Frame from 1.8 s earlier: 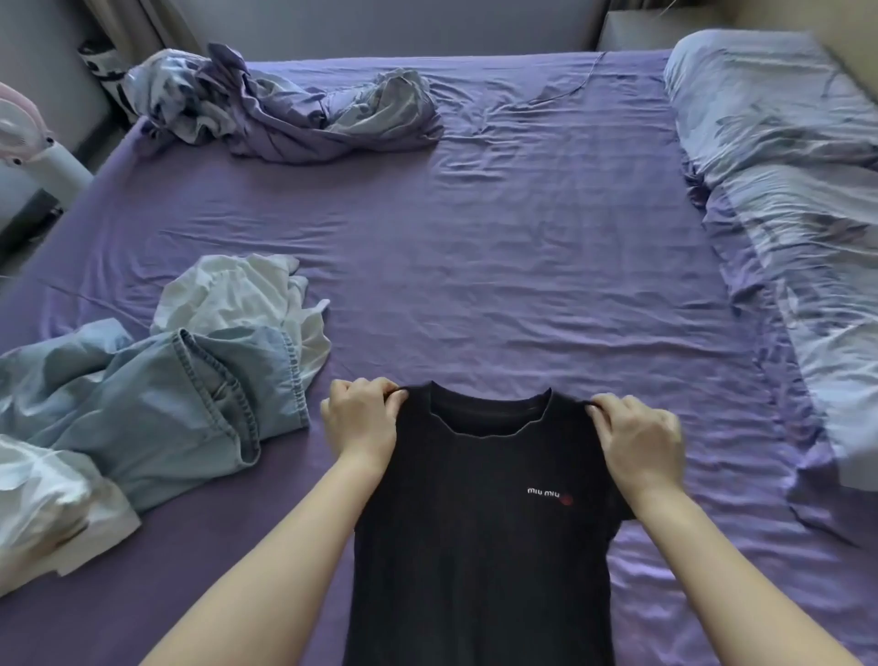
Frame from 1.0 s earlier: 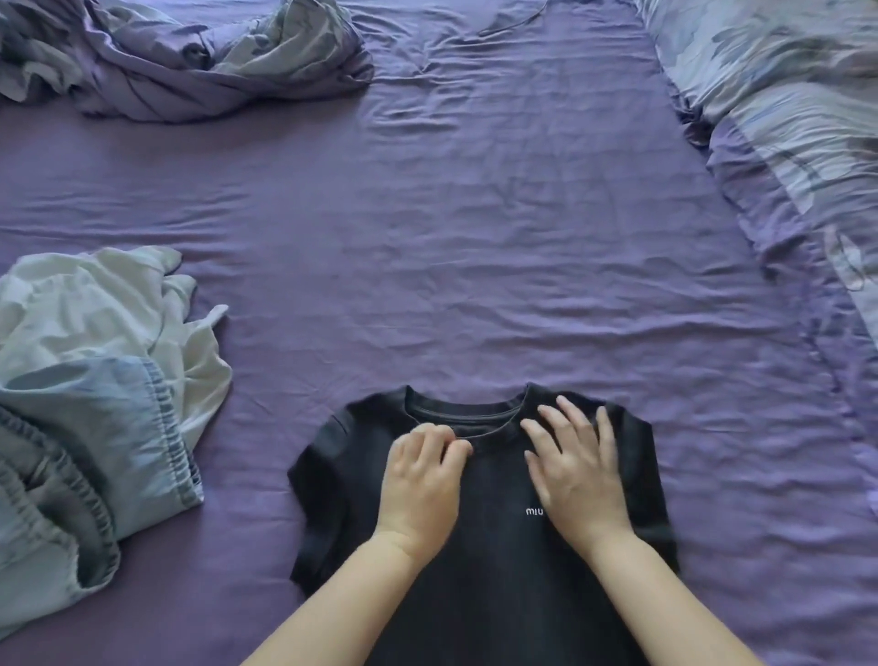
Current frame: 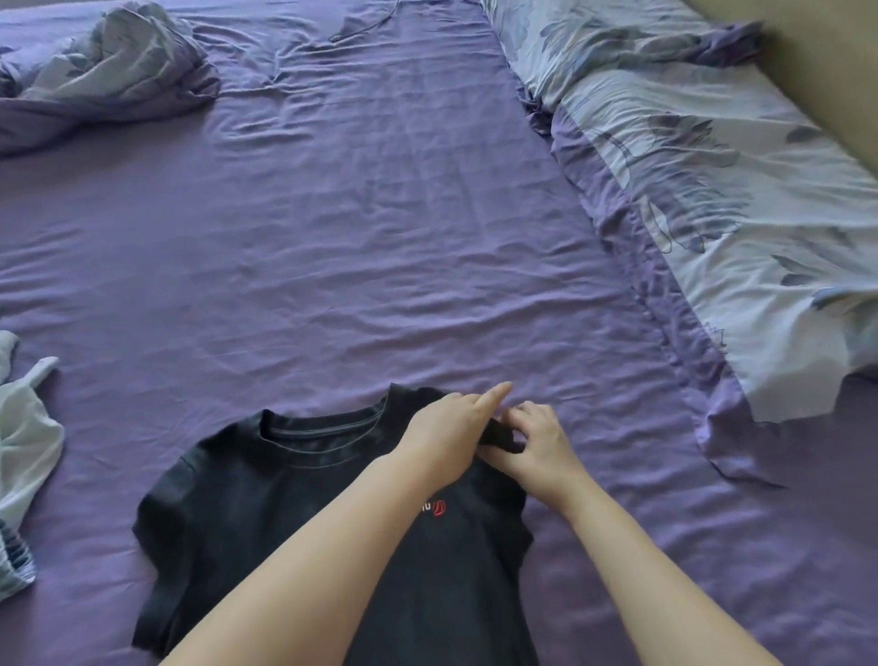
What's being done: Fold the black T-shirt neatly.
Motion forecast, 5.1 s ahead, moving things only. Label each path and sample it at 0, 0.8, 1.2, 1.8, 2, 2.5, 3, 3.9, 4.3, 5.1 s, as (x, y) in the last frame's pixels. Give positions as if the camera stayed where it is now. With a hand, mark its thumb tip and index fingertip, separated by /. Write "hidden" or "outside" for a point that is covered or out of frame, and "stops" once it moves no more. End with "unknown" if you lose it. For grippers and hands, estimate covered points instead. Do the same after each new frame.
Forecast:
black T-shirt: (350, 590) (355, 599) (361, 616) (340, 630) (319, 636) (301, 643) (322, 646) outside outside outside
left hand: (471, 424)/(506, 377) (507, 531)/(489, 489) (437, 547)/(422, 512) (169, 526)/(109, 486) (171, 508)/(161, 499) (154, 496)/(151, 517) (94, 540)/(78, 506) outside outside outside
right hand: (478, 448)/(490, 442) (519, 505)/(545, 435) (462, 557)/(447, 509) (227, 551)/(214, 509) (188, 514)/(179, 463) (157, 605)/(209, 519) (222, 645)/(247, 557) outside outside outside

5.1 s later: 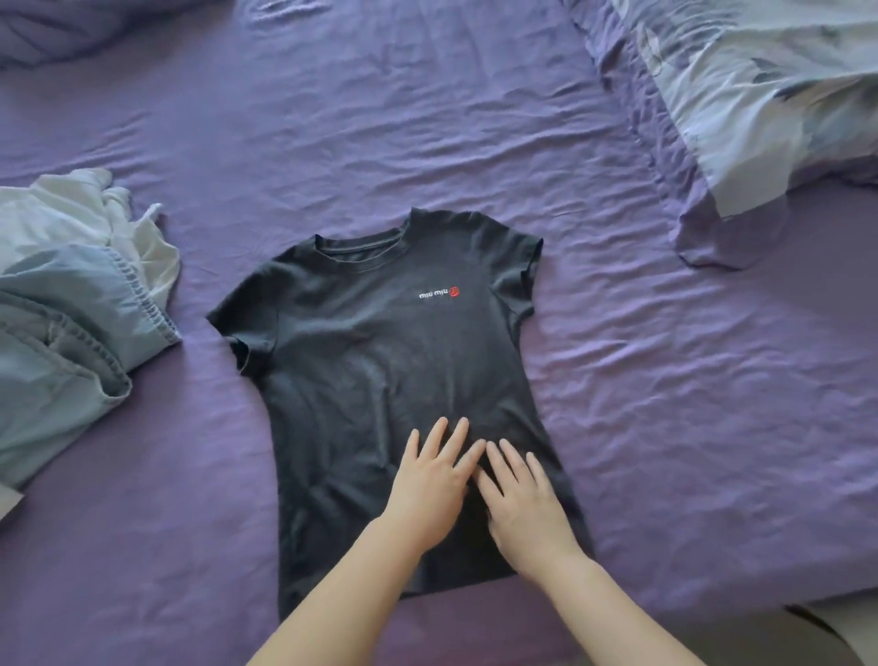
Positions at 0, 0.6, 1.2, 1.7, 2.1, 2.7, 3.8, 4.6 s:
black T-shirt: (405, 401) (400, 402) (383, 402) (396, 408) (396, 411) (393, 373) (391, 374) (374, 358)
left hand: (465, 473)/(481, 428) (332, 570)/(310, 533) (240, 558)/(247, 523) (313, 517)/(325, 451) (334, 474)/(311, 419) (494, 331)/(494, 307) (332, 283)/(337, 267) (261, 271)/(250, 284)
right hand: (501, 542)/(488, 485) (310, 422)/(271, 416) (290, 460)/(270, 450) (366, 572)/(340, 517) (433, 545)/(441, 476) (517, 277)/(535, 247) (403, 362)/(398, 323) (278, 309)/(291, 275)

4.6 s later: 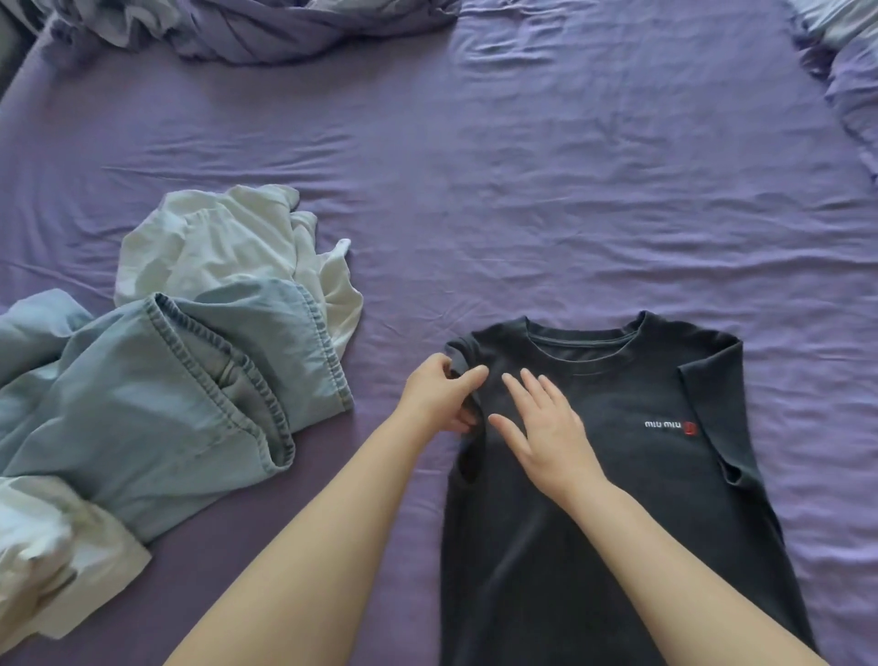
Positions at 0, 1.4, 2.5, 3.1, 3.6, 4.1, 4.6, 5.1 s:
black T-shirt: (610, 508) (606, 540) (605, 520) (599, 444) (594, 441) (584, 448) stops
left hand: (485, 365)/(465, 375) outside (593, 654)/(578, 657) (561, 349)/(551, 352) (545, 347)/(550, 324) (589, 432)/(595, 400) (587, 391)/(566, 347) (559, 365)/(537, 306)
right hand: (494, 413)/(504, 369) outside outside (671, 360)/(671, 352) (651, 349)/(649, 330) (664, 406)/(635, 391) (654, 370)/(642, 343) (643, 368)/(642, 333)

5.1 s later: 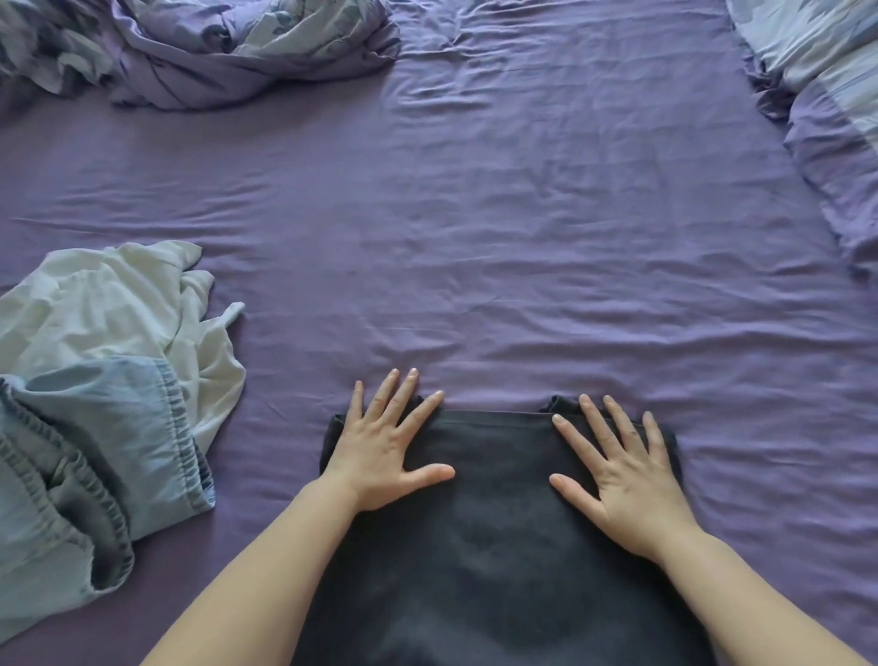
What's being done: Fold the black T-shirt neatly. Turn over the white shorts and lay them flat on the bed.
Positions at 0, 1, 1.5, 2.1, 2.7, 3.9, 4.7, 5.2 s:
black T-shirt: (505, 542) (448, 546) (407, 535) (403, 525) (495, 527) (774, 506) (770, 532) (770, 532)
left hand: (451, 463)/(438, 386) (533, 500)/(562, 520) (357, 494)/(348, 415) (359, 513)/(321, 484) (436, 484)/(446, 471) (748, 561)/(681, 481) outside/(366, 664) outside
right hand: (556, 466)/(564, 418) (539, 585)/(545, 482) outside/(310, 566) (444, 549)/(497, 508) (558, 490)/(549, 489) (829, 571)/(848, 508) outside outside

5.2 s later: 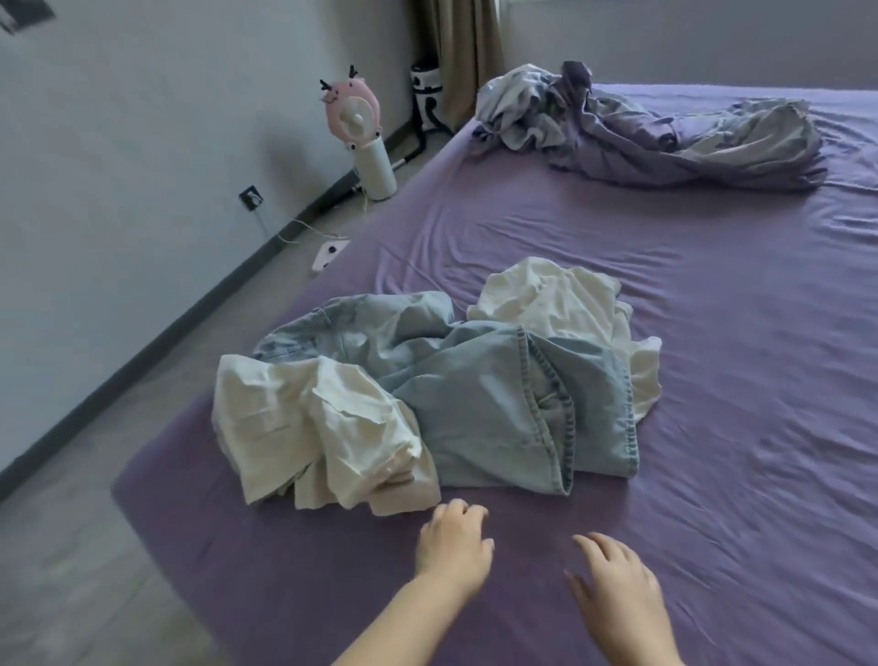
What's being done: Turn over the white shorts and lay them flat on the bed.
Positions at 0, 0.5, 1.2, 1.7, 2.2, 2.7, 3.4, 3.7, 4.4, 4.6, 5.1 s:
white shorts: (327, 433) (325, 427) (505, 463) outside hidden hidden hidden hidden outside outside outside
left hand: (491, 530)/(485, 502) (340, 441)/(350, 438) (492, 181)/(499, 242) unknown
right hand: (569, 652)/(577, 586) (391, 468)/(397, 429) (569, 363)/(586, 362) unknown

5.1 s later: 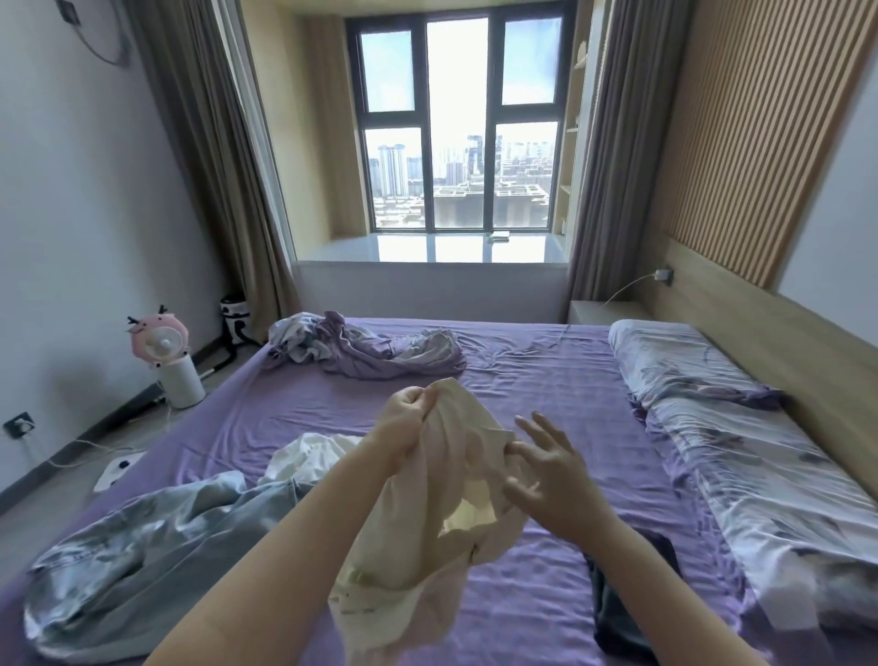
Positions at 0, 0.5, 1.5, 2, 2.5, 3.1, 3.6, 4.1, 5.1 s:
white shorts: (432, 515) (476, 543) (434, 554) (481, 564) (484, 575) (456, 577) (472, 597) (454, 604) outside
left hand: (435, 388)/(445, 402) (435, 447)/(410, 467) (478, 401)/(474, 417) (447, 530)/(429, 447) (473, 435)/(479, 442) (413, 471)/(387, 457) (460, 481)/(451, 488) (443, 463)/(411, 481) (467, 534)/(455, 548)
right hand: (501, 476)/(502, 455) (495, 418)/(496, 439) (474, 477)/(489, 458) (486, 414)/(482, 432) (502, 479)/(520, 472) (467, 435)/(472, 445) (473, 496)/(481, 460) (508, 527)/(491, 502) (529, 592)/(526, 607)

